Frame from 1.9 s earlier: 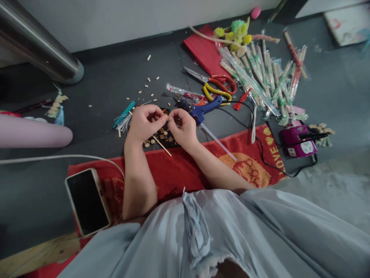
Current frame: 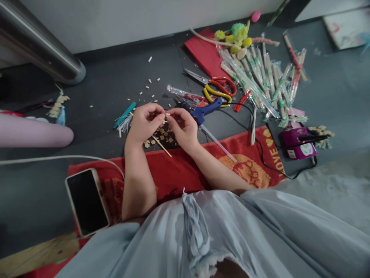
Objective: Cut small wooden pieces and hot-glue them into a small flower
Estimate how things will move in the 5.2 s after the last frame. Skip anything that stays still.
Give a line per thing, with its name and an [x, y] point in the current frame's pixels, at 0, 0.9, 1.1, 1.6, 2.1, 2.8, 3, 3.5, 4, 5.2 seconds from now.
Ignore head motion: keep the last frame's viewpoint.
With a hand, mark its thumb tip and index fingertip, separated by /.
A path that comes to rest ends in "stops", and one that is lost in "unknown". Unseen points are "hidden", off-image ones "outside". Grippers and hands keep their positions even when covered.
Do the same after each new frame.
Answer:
left hand: [165, 117]/[164, 117] [169, 115]/[170, 112] [166, 112]/[167, 110] [162, 109]/[162, 107] [163, 110]/[163, 107] [166, 113]/[167, 111] [169, 115]/[170, 112] [170, 114]/[165, 113] stops
right hand: [168, 117]/[166, 114] [169, 116]/[165, 117] [170, 116]/[164, 117] [165, 119]/[162, 121] [165, 119]/[165, 126] [167, 117]/[165, 114] stops

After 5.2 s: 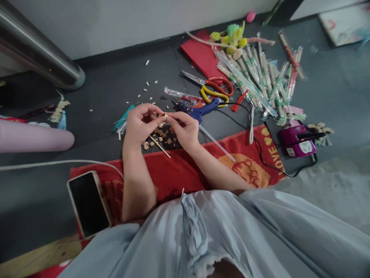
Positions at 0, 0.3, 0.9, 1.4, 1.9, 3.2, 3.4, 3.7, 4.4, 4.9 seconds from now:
blue hot glue gun: [195, 114] [195, 114] [195, 114] [195, 114] [196, 115] [201, 94] [196, 95] [185, 106] [182, 97] [179, 102]
small wooden flower: [165, 115] [165, 115] [159, 108] [155, 107] [154, 106] [155, 103] [153, 101] [152, 101] [147, 100] [150, 102]
left hand: [166, 118]/[163, 114] [166, 118]/[166, 115] [159, 109]/[158, 108] [155, 107]/[153, 107] [155, 106]/[153, 108] [156, 103]/[154, 105] [154, 101]/[152, 103] [153, 102]/[151, 103] [147, 99]/[147, 99] [151, 101]/[150, 101]
right hand: [166, 117]/[164, 117] [165, 116]/[167, 119] [169, 128]/[165, 131] [182, 127]/[179, 131] [207, 110]/[199, 103] [203, 113]/[199, 99] [199, 113]/[193, 112] [184, 120]/[184, 110] [188, 107]/[183, 117] [186, 110]/[182, 122]

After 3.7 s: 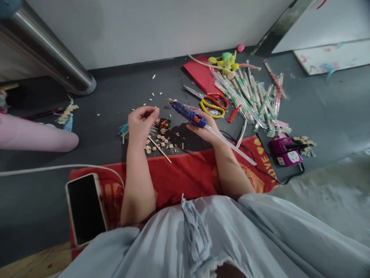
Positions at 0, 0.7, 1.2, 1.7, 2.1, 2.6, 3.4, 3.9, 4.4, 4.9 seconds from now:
blue hot glue gun: [190, 114] [189, 106] [186, 110] [186, 110] [186, 110] [186, 110] [185, 110] [186, 110] [186, 109] [196, 105]
right hand: [186, 127]/[187, 119] [192, 115]/[186, 125] [190, 118]/[185, 129] [189, 119]/[185, 129] [188, 119]/[186, 131] [188, 119]/[187, 132] [187, 119]/[186, 133] [189, 119]/[187, 131] [188, 120]/[187, 132] [193, 116]/[192, 120]

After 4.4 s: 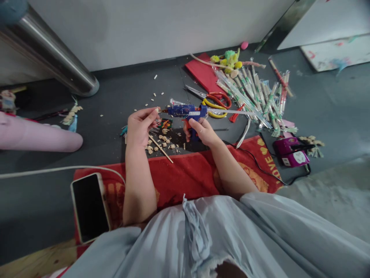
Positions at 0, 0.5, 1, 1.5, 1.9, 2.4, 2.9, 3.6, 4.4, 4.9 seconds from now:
blue hot glue gun: [186, 111] [197, 107] [198, 121] [197, 125] [203, 125] stops
right hand: [189, 120]/[188, 132] [194, 116]/[193, 120] [210, 121]/[201, 112] [216, 124]/[206, 114] [183, 119]/[180, 119] [175, 114]/[172, 115] [169, 113]/[172, 111] [165, 115]/[165, 113] stops

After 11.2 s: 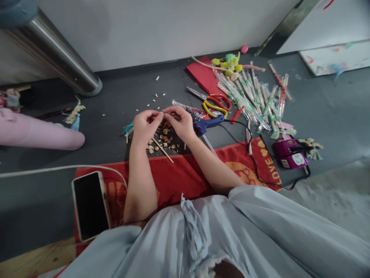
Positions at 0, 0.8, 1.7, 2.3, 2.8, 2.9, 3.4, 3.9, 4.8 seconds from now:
small wooden flower: [163, 114] [163, 113] [165, 113] [165, 111] [166, 112] [166, 112] [164, 113] [163, 114] [156, 111]
left hand: [164, 114]/[163, 116] [164, 114]/[163, 116] [165, 114]/[164, 115] [166, 113]/[164, 113] [165, 114]/[165, 114] [165, 114]/[165, 114] [166, 115]/[162, 117] [166, 115]/[162, 118] [156, 111]/[154, 113]
right hand: [165, 115]/[163, 113] [165, 115]/[164, 111] [174, 107]/[173, 111] [167, 111]/[167, 113] [168, 110]/[168, 113] [169, 110]/[166, 112] [165, 113]/[165, 115] [167, 112]/[167, 116] [158, 121]/[162, 122]

